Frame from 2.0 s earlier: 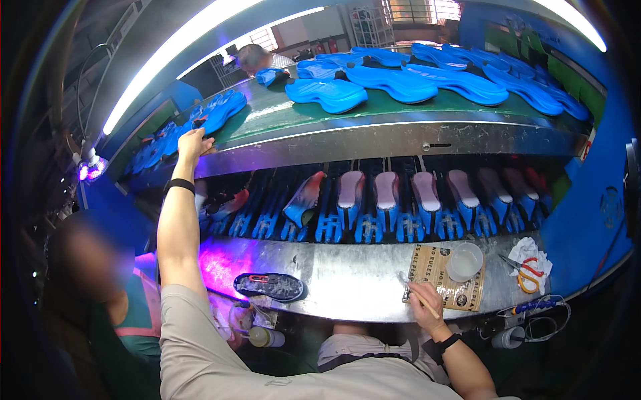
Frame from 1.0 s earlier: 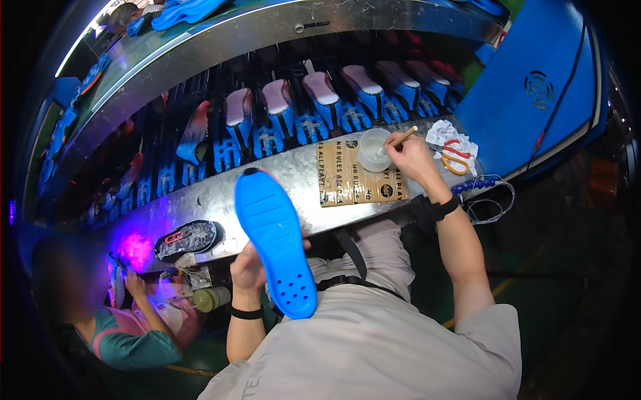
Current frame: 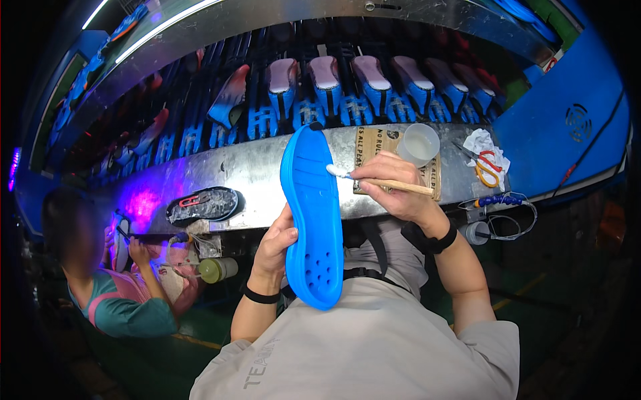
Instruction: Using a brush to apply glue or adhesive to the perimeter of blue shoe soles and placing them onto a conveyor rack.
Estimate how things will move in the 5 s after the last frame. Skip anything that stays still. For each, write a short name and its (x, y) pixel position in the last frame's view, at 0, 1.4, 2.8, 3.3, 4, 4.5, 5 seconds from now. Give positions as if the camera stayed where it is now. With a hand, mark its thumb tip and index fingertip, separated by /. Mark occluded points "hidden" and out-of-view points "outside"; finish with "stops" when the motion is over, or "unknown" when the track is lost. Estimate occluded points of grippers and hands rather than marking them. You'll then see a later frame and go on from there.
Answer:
wooden-handled glue brush: (383, 182) (411, 184) (394, 192) (399, 188) (440, 144) (426, 159) (388, 179)
blue shoe sole: (314, 216) (278, 178) (138, 17) stops
blue shoe sole: hidden hidden (96, 72) (135, 151) (325, 227) (315, 206) (325, 209)
left hand: (298, 231)/(308, 194) (263, 192)/(263, 153) (96, 75)/(97, 82) (83, 164)/(82, 154) (310, 239)/(326, 204) (305, 220)/(309, 188) (312, 221)/(321, 189)
right hand: (363, 186)/(357, 177) (398, 187)/(389, 181) (382, 196)/(377, 189) (388, 192)/(383, 185) (429, 147)/(430, 146) (411, 160)/(407, 153) (371, 185)/(364, 175)

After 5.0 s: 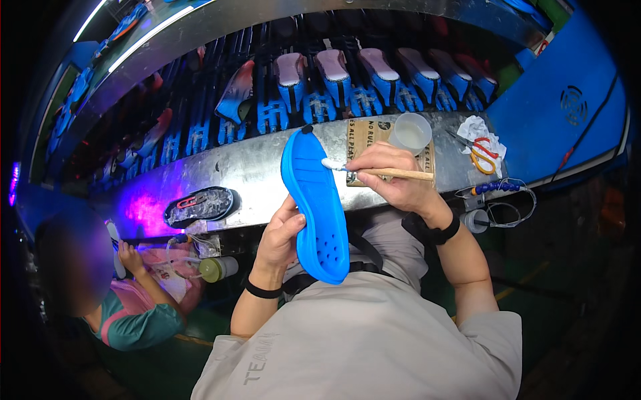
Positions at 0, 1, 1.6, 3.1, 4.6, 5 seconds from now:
wooden-handled glue brush: (379, 171) (411, 194) (401, 180) (374, 199) (422, 147) (376, 169)
blue shoe sole: (317, 205) (288, 184) (148, 58) hidden hidden hidden
blue shoe sole: hidden hidden hidden (138, 27) (290, 175) (302, 183)
left hand: (304, 218)/(312, 185) (276, 194)/(281, 163) (117, 75)/(171, 43) (102, 65)/(104, 61) (285, 225)/(303, 181) (307, 240)/(311, 184)
right hand: (361, 177)/(353, 168) (383, 207)/(373, 201) (389, 186)/(381, 180) (362, 200)/(356, 192) (405, 148)/(400, 141) (356, 176)/(349, 164)

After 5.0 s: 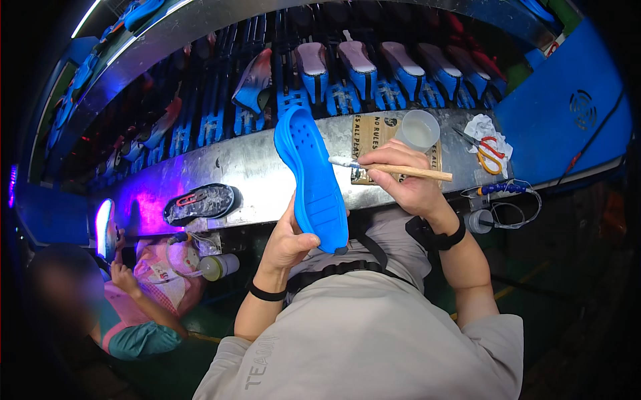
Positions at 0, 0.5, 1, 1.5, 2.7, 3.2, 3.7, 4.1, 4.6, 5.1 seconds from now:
wooden-handled glue brush: (392, 168) (387, 186) (391, 216) (415, 181) (393, 185) (396, 179) (440, 129) (439, 127) (418, 153) (377, 183)
blue shoe sole: (314, 180) (315, 179) (298, 171) (285, 162) outside stops
blue shoe sole: hidden hidden hidden hidden (85, 75) (60, 111) (264, 228) (320, 249) (312, 211) (309, 211)
left hand: (321, 240)/(322, 182) (325, 246)/(324, 183) (313, 238)/(305, 173) (296, 228)/(303, 173) (82, 77)/(87, 82) (40, 151)/(39, 165) (207, 170)/(213, 176) (295, 260)/(337, 224) (302, 229)/(308, 191) (297, 230)/(306, 190)
right hand: (371, 175)/(364, 163) (366, 191)/(361, 180) (367, 222)/(363, 216) (395, 185)/(388, 175) (383, 185)/(380, 180) (383, 180)/(379, 175) (425, 131)/(425, 130) (428, 129)/(430, 131) (401, 155)/(396, 145) (359, 191)/(351, 182)

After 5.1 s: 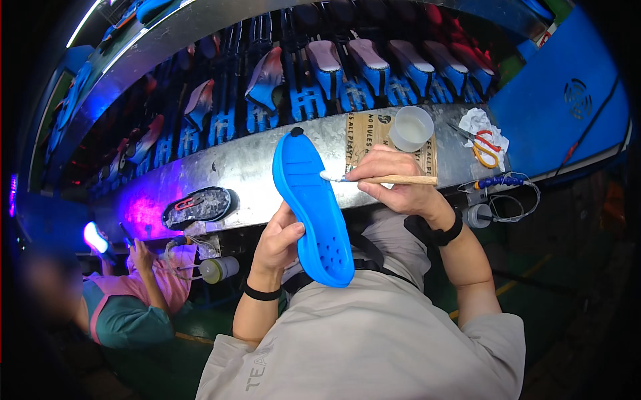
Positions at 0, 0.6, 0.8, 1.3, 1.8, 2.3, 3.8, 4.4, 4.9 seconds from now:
wooden-handled glue brush: (380, 179) (387, 204) (389, 197) (375, 151) (388, 165) (371, 181) (360, 185) (357, 183) (353, 183)
blue shoe sole: (314, 208) (300, 201) (296, 198) (306, 209) (140, 142) (111, 25) (126, 15) stops
blue shoe sole: hidden hidden hidden hidden hidden hidden (73, 91) (82, 88) (114, 33)
right hand: (362, 187)/(354, 179) (366, 218)/(358, 211) (366, 213)/(357, 207) (354, 158)/(348, 148) (374, 167)/(370, 159) (359, 183)/(355, 176) (350, 188)/(345, 182) (346, 185)/(341, 179) (343, 186)/(338, 180)

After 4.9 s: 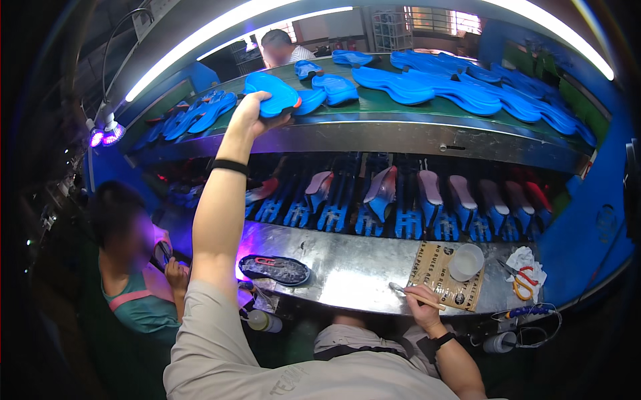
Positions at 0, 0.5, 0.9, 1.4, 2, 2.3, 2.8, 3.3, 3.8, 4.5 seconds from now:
wooden-handled glue brush: (418, 297) (422, 298) (485, 263) (491, 262) (429, 285) (423, 293) (420, 310) (425, 315) (439, 296) (429, 301)
blue shoe sole: (271, 94) (320, 188) (364, 297) (372, 283) (373, 286) (372, 286) (366, 280) (360, 277) (350, 276) (268, 82)
left hand: (272, 93)/(277, 93) (312, 196)/(325, 181) (332, 300)/(370, 299) (355, 309)/(366, 280) (359, 315)/(370, 283) (358, 314)/(371, 284) (352, 309)/(364, 276) (348, 308)/(360, 274) (319, 290)/(368, 286) (267, 102)/(284, 101)
right hand: (409, 297)/(407, 292) (412, 297)/(411, 292) (472, 260)/(473, 256) (479, 264)/(480, 262) (413, 287)/(411, 279) (407, 294)/(405, 287) (404, 313)/(400, 307) (408, 320)/(403, 315) (426, 294)/(426, 286) (419, 301)/(418, 296)

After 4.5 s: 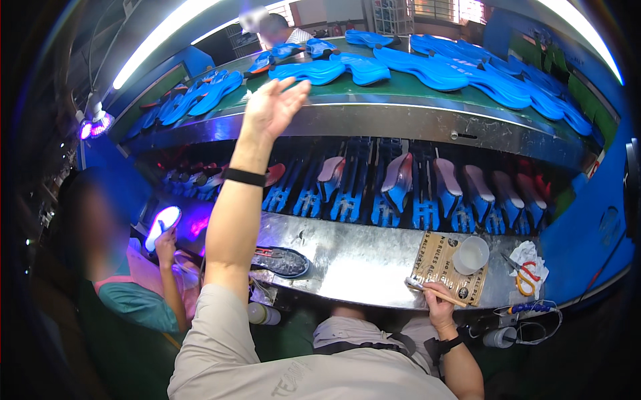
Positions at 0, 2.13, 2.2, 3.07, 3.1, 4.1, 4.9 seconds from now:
wooden-handled glue brush: (437, 293) (430, 293) (434, 296) (434, 292) (434, 292) (491, 252) (428, 281)
blue shoe sole: (215, 93) (202, 93) (225, 90) (214, 99) (211, 101) (357, 318) (366, 299)
left hand: (274, 78)/(292, 79) (218, 106)/(201, 97) (214, 111)/(204, 109) (196, 111)/(188, 121) (192, 112)/(183, 123) (338, 325)/(371, 312) (351, 313)/(369, 289)
right hand: (427, 293)/(425, 287) (425, 294)/(423, 289) (424, 295)/(423, 290) (424, 291)/(422, 287) (424, 292)/(422, 288) (480, 254)/(481, 253) (413, 283)/(410, 274)

